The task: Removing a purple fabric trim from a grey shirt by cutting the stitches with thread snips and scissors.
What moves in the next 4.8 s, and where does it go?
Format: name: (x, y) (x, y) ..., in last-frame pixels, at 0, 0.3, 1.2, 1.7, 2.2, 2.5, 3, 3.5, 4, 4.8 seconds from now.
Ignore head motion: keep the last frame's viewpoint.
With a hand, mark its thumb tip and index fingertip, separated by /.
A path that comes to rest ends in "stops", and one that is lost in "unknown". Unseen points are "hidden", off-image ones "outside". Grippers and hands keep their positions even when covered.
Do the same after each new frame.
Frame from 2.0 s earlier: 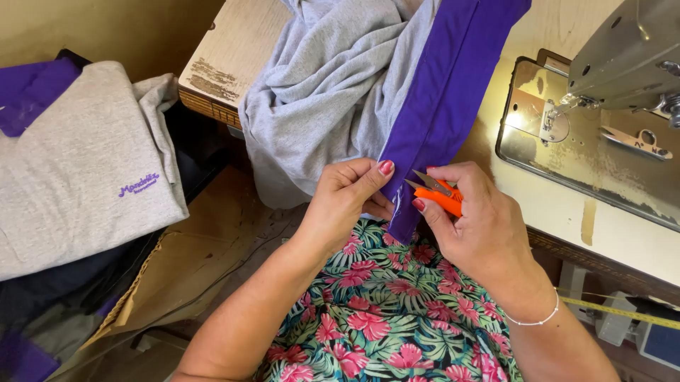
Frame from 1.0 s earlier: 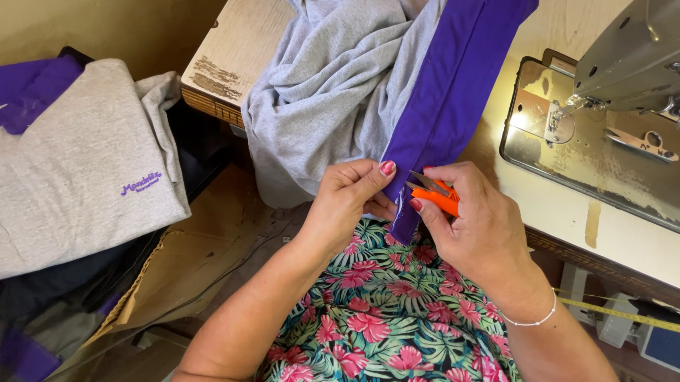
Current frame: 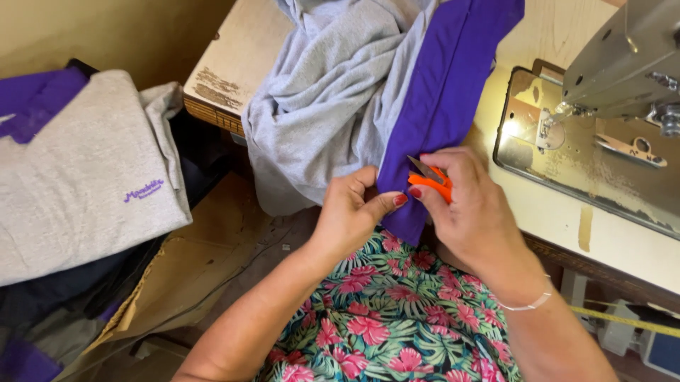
orange thread snips: (431, 180) (473, 190) (466, 190) (468, 187) (465, 190) (485, 189) (481, 186) (478, 183) (474, 180) (441, 194)
left hand: (400, 195)/(395, 196) (391, 178)/(394, 189) (400, 180)/(396, 163) (403, 182)/(402, 162) (394, 170)/(397, 168) (383, 158)/(381, 167) (390, 171)/(388, 173) (402, 169)/(397, 170) (397, 150)/(397, 155) (394, 160)/(392, 166)
right hand: (417, 184)/(429, 159) (434, 193)/(464, 160) (426, 198)/(439, 189) (428, 194)/(441, 195) (425, 198)/(437, 191) (451, 197)/(458, 180) unknown

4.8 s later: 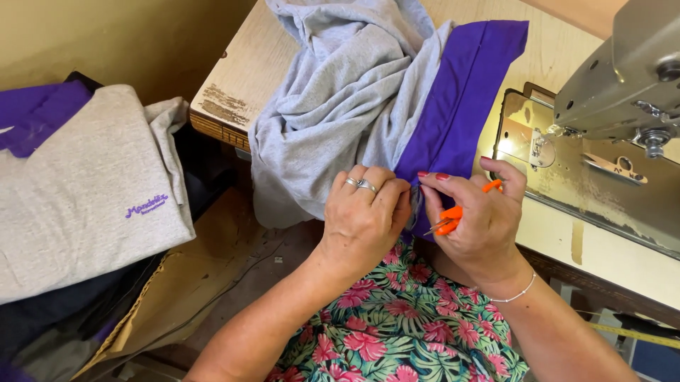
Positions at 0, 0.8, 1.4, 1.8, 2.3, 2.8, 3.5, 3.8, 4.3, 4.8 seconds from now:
grey shirt with purple collar trim: (379, 115) (380, 115) (390, 115) (374, 112) (366, 121) (365, 131) stops
orange thread snips: (452, 218) (478, 188) (506, 114) (498, 14) (444, 192) (453, 235) (447, 231) (442, 232) (437, 226) (433, 224)
left hand: (406, 183)/(403, 189) (412, 186)/(411, 191) (427, 174)/(404, 176) (421, 216)/(404, 216) (401, 209)/(395, 234) (400, 213)/(399, 238) (406, 217)/(408, 231) (405, 216)/(404, 237) (414, 226)/(413, 230) (410, 227)/(408, 226)
right hand: (424, 179)/(442, 182) (439, 176)/(483, 146) (473, 95)/(493, 86) (433, 50)/(438, 15) (429, 193)/(429, 166) (440, 234)/(441, 209) (433, 230)/(435, 207) (431, 233)/(432, 209) (428, 234)/(437, 204) (424, 231)/(437, 204)

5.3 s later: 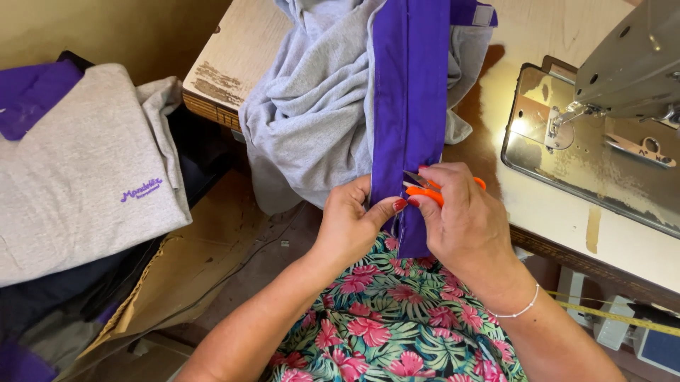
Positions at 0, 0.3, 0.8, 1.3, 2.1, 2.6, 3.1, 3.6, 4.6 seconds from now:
grey shirt with purple collar trim: (361, 95) (360, 91) (368, 89) (369, 92) (366, 95) (371, 94) (381, 96) (386, 96) (387, 94)
orange thread snips: (427, 190) (484, 184) (470, 180) (459, 184) (477, 175) (483, 167) (424, 222) stops
left hand: (404, 198)/(401, 197) (388, 183)/(395, 199) (407, 187)/(402, 168) (395, 181)/(400, 175) (400, 182)/(396, 176) (406, 182)/(409, 180) (408, 184)/(415, 185) (405, 184)/(414, 182) (407, 188)/(416, 193)
right hand: (417, 195)/(428, 170) (429, 191)/(464, 142) (430, 179)/(443, 173) (407, 180)/(427, 173) (432, 177)/(451, 155) (441, 178)/(484, 137) (425, 223)/(410, 214) (425, 219)/(408, 219) (435, 219)/(410, 216)

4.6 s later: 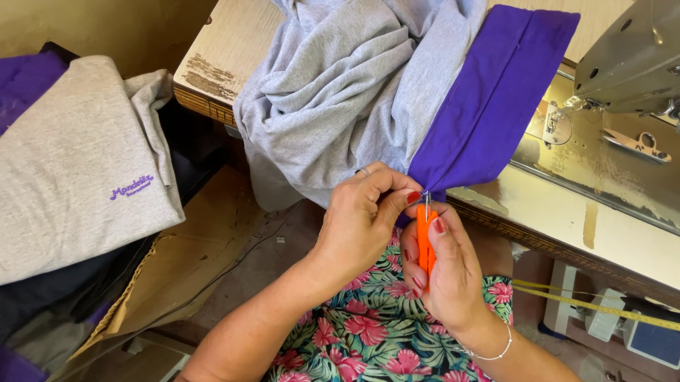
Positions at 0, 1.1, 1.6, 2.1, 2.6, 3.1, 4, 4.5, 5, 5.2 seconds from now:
grey shirt with purple collar trim: (387, 93) (388, 94) (386, 91) (378, 93) (354, 100) (350, 97) stops
orange thread snips: (426, 229) (486, 197) (496, 188) (520, 38) (470, 126) (451, 176) (446, 175) (406, 238) (422, 210) (422, 211)
left hand: (407, 191)/(416, 196) (418, 195)/(423, 194) (401, 179)/(404, 172) (405, 193)/(404, 190) (394, 182)/(401, 173) (398, 187)/(387, 181) (392, 186)/(392, 187) (394, 181)/(395, 189) stops
right hand: (436, 222)/(409, 218) (429, 203)/(465, 194) (453, 194)/(461, 176) (434, 83)/(509, 84) (439, 142)/(454, 95) (411, 186)/(426, 183) (420, 173)/(441, 189) (409, 255)/(396, 221) (421, 224)/(422, 194) (423, 224)/(422, 197)

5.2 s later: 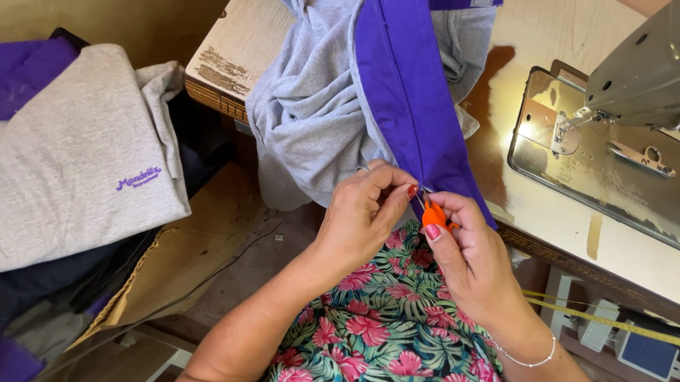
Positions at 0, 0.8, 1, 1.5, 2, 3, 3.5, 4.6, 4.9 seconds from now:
grey shirt with purple collar trim: (364, 98) (364, 97) (364, 96) (363, 95) (365, 94) (372, 93) (377, 94) (376, 89) (375, 88)
orange thread snips: (432, 215) (435, 218) (433, 217) (475, 167) (478, 163) (479, 158) (485, 162) (449, 202) (446, 201)
left hand: (409, 187)/(411, 192) (409, 188)/(413, 191) (408, 190)/(415, 192) (408, 188)/(405, 186) (422, 181)/(413, 170) (428, 179)/(412, 162) (423, 179)/(414, 180) (426, 179)/(430, 180) (424, 180)/(431, 182)
right hand: (433, 228)/(432, 200) (438, 205)/(425, 206) (435, 205)/(426, 208) (427, 182)/(449, 152) (437, 174)/(462, 145) (440, 170)/(458, 136) (450, 170)/(474, 137) (444, 212)/(446, 193) (444, 215)/(446, 194)

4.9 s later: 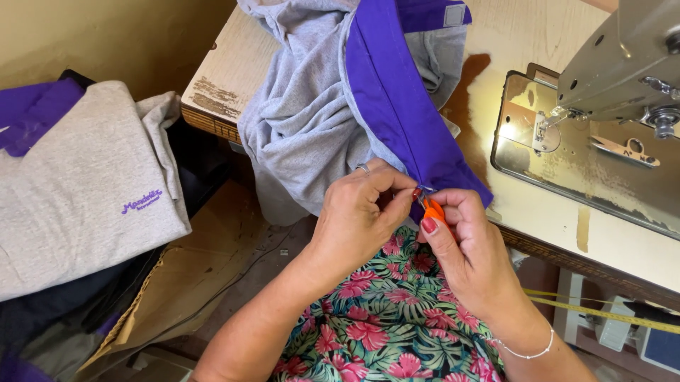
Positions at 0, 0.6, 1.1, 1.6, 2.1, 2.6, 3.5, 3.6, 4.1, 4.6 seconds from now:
orange thread snips: (431, 210) (432, 209) (431, 209) (431, 207) (510, 177) (474, 170) (442, 275) (414, 263) (433, 220) (429, 213)
left hand: (406, 192)/(413, 193) (408, 193)/(412, 195) (406, 195)/(413, 197) (411, 197)/(413, 198) (409, 192)/(416, 195) (411, 191)/(415, 197) (420, 194)/(425, 193) (418, 191)/(421, 191) (413, 193)/(418, 190) (408, 192)/(413, 190)
right hand: (428, 224)/(432, 203) (429, 222)/(432, 207) (429, 220)/(429, 208) (430, 212)/(428, 210) (436, 196)/(464, 175) (438, 169)/(455, 175) (449, 302)/(436, 245) (413, 276)/(402, 245) (434, 228)/(427, 211) (433, 221)/(422, 210)

